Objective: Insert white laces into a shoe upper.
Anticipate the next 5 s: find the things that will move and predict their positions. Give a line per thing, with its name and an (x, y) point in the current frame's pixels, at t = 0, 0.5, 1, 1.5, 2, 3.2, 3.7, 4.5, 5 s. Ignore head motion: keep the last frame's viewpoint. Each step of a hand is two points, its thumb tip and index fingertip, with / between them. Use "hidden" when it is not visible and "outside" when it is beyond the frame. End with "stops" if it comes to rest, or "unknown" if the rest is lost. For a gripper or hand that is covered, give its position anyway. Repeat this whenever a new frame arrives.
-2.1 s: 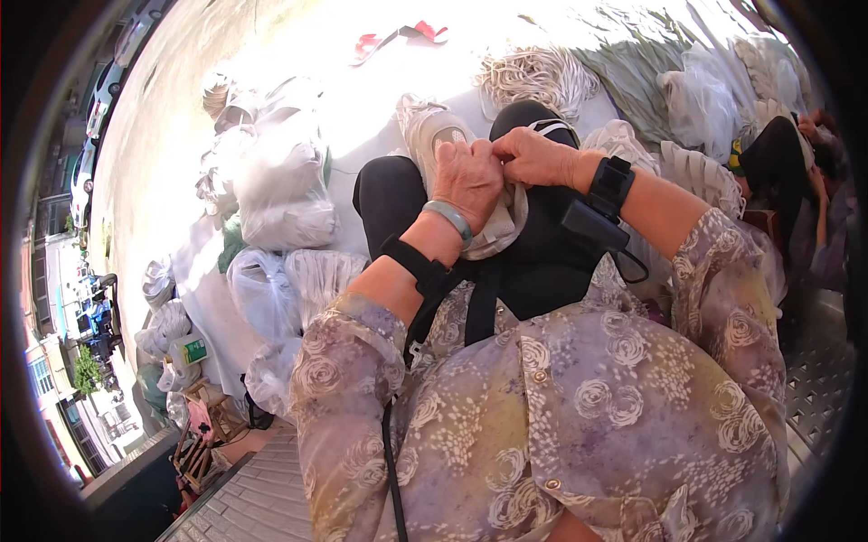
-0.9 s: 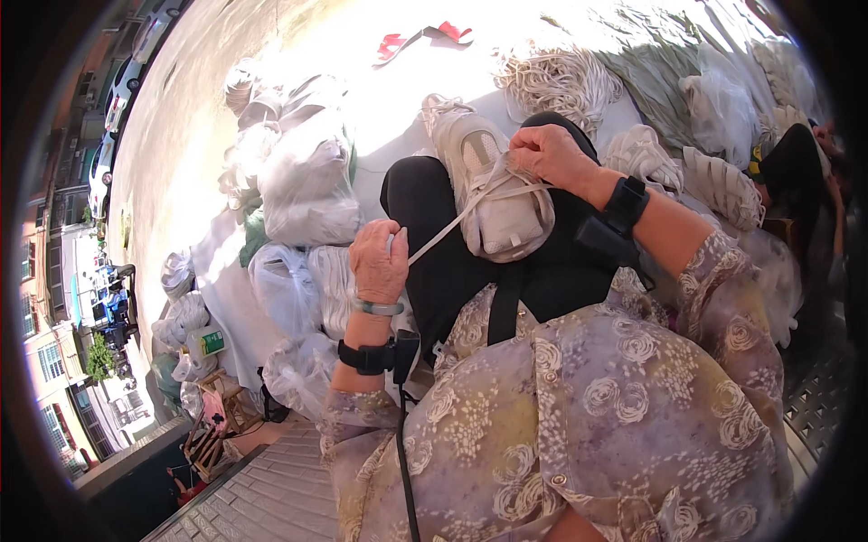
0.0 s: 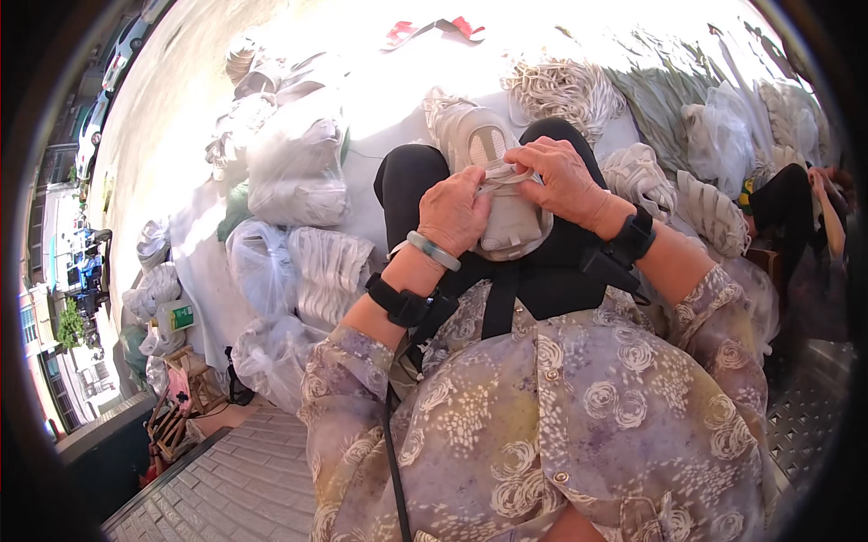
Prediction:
left hand: (487, 192)/(481, 178) (491, 181)/(498, 169) (493, 194)/(490, 200) (491, 187)/(492, 192) (482, 179)/(483, 186) (482, 211)/(482, 201) (447, 267)/(449, 253) (446, 237)/(437, 233) (431, 229)/(430, 232)
right hand: (523, 183)/(513, 165) (513, 186)/(508, 181) (525, 166)/(521, 156) (514, 179)/(507, 171) (512, 184)/(507, 172) (514, 177)/(527, 184) (511, 175)/(518, 174) (565, 200)/(571, 200) (572, 210)/(570, 206)

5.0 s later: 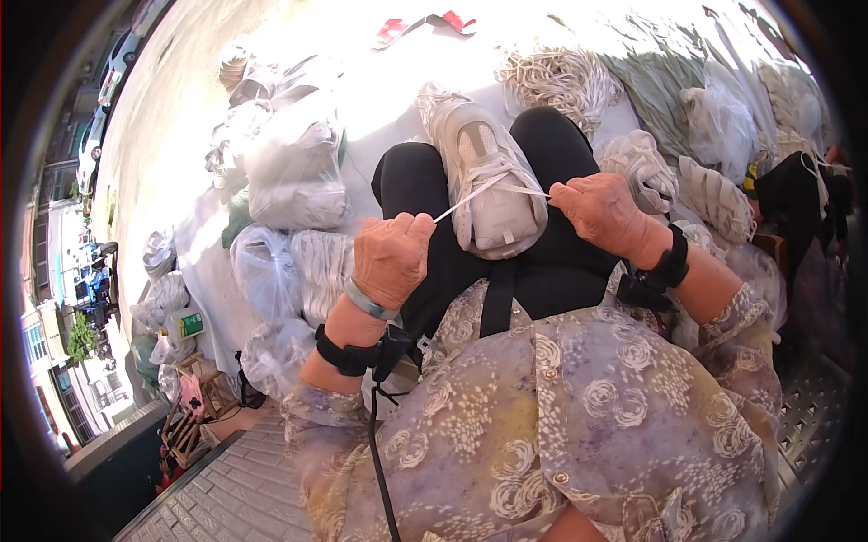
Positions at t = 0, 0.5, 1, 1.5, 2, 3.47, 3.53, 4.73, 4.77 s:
white shoelace: (491, 180) (490, 180) (501, 177) (492, 177) (465, 158) (483, 171) stops
left hand: (424, 229)/(423, 233) (473, 262)/(458, 246) (476, 254)/(461, 241) (468, 237)/(455, 227) (428, 137)/(424, 138) (492, 216)/(486, 179) (492, 218)/(487, 179) (499, 225)/(495, 175) (500, 223)/(497, 173)
right hand: (568, 203)/(566, 199) (527, 209)/(554, 211) (521, 210)/(553, 209) (524, 201)/(548, 205) (498, 175)/(505, 172) (512, 187)/(502, 177) (513, 188)/(502, 177) (517, 212)/(510, 170) (517, 212)/(511, 168)

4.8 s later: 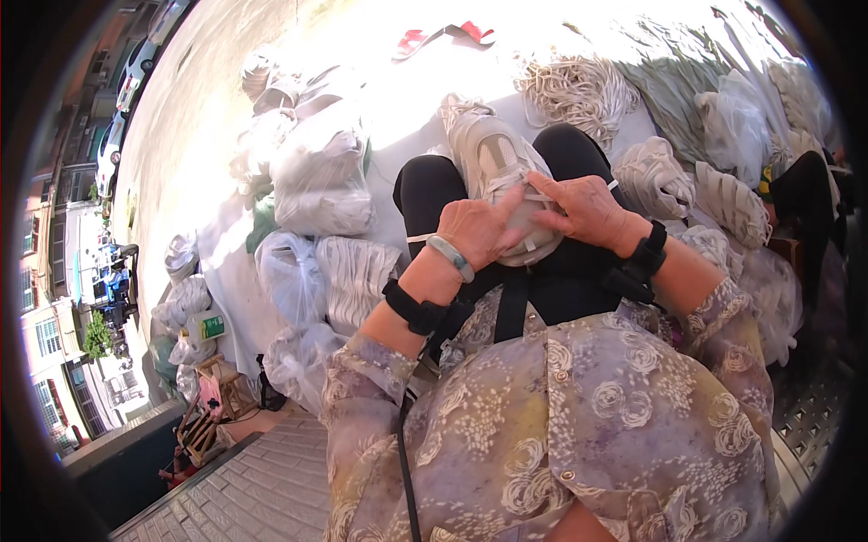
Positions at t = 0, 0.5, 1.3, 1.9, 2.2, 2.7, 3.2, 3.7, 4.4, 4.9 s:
left hand: (522, 230)/(518, 183) (517, 232)/(507, 193) (444, 240)/(439, 244) (279, 349)/(281, 350) (243, 359)/(249, 364) (476, 245)/(473, 259) (477, 188)/(478, 199) (480, 197)/(482, 197) (482, 202)/(485, 207) (482, 197)/(487, 204)
right hand: (538, 220)/(531, 177) (537, 219)/(537, 177) (559, 205)/(558, 188) (781, 157)/(780, 145) (817, 143)/(817, 139) (565, 212)/(567, 221) (554, 151)/(556, 169) (550, 160)/(551, 166) (547, 169)/(548, 168) (551, 181)/(563, 177)

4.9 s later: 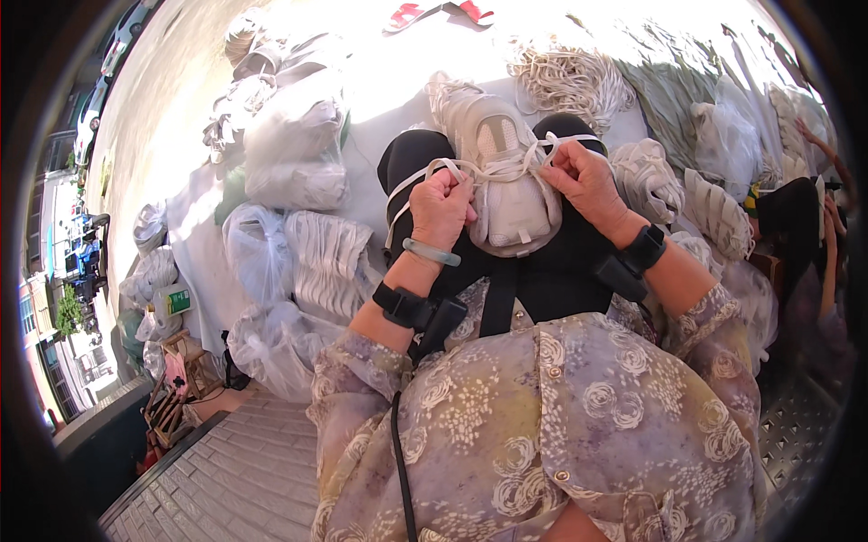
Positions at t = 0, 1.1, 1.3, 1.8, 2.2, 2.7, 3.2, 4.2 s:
white shoelace: (505, 167) (475, 174) (476, 174) (481, 168) (516, 167) (509, 170) stops
left hand: (469, 179)/(473, 187) (484, 200)/(469, 195) (477, 194)/(474, 187) (475, 188)/(481, 169) (483, 195)/(483, 180) (451, 161)/(446, 155) (455, 177)/(450, 174) (456, 167)/(447, 194)
right hand: (544, 171)/(557, 168) (496, 192)/(500, 188) (493, 190)/(498, 185) (511, 194)/(509, 192) (721, 214)/(727, 220) (595, 201)/(594, 194) (562, 191)/(557, 179) (555, 196)/(555, 190)

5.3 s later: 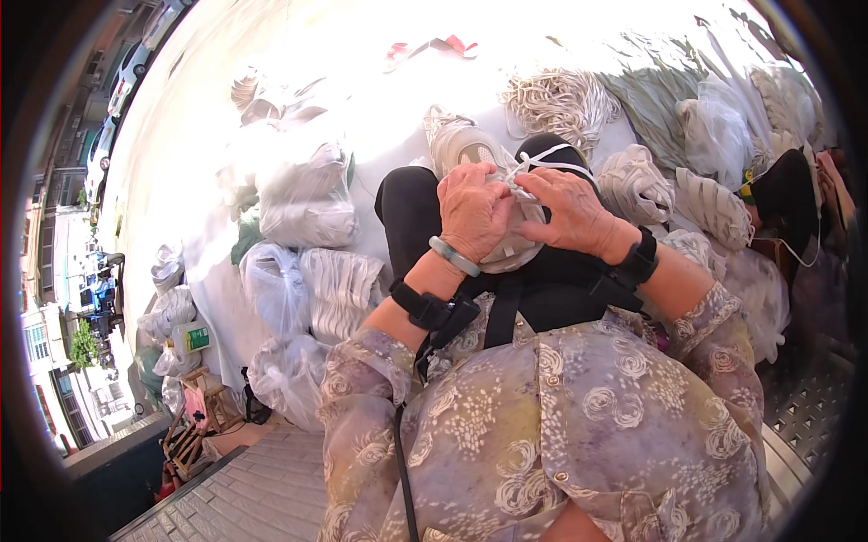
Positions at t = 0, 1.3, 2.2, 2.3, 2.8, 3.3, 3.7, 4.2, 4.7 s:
white shoelace: (514, 178) (506, 193) (497, 196) (498, 195) (497, 197) (493, 188) stops
left hand: (504, 201)/(502, 193) (356, 283)/(351, 278) (470, 222)/(463, 223) (469, 229)/(459, 233) (484, 262)/(472, 254) (479, 246)/(470, 204) (475, 251)/(471, 208) (465, 251)/(468, 224) (452, 225)/(451, 226)
right hand: (528, 217)/(527, 184) (540, 208)/(540, 165) (531, 215)/(524, 180) (533, 215)/(527, 186) (533, 211)/(518, 188) (528, 196)/(507, 189) (534, 207)/(529, 191) (526, 217)/(528, 209) (558, 200)/(550, 197)

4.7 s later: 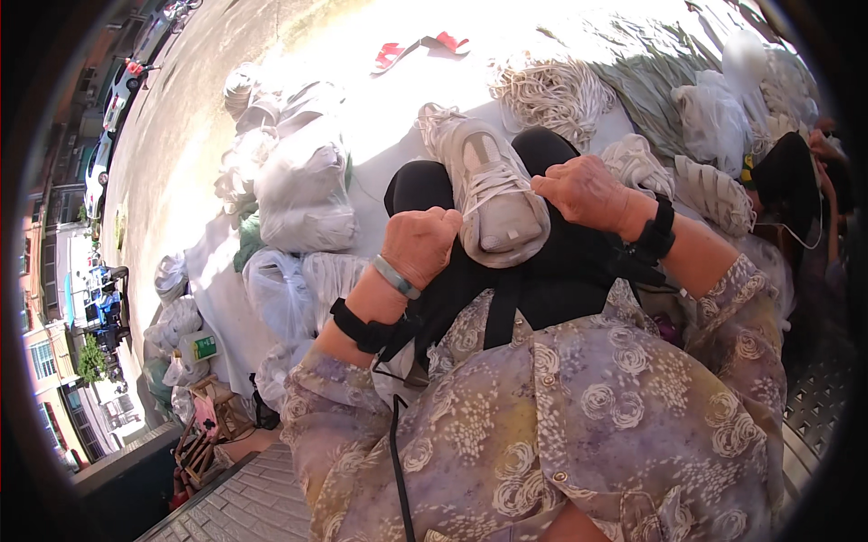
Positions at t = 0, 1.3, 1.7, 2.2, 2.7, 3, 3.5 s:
left hand: (450, 223)/(448, 225) (329, 271)/(325, 276) (410, 258)/(412, 278) (450, 188)/(457, 202) (453, 212)/(458, 212) (455, 213)/(459, 215) (454, 203)/(457, 205)
right hand: (555, 194)/(547, 190) (767, 144)/(768, 144) (597, 203)/(598, 217) (529, 164)/(525, 166) (530, 167)/(534, 169) stops

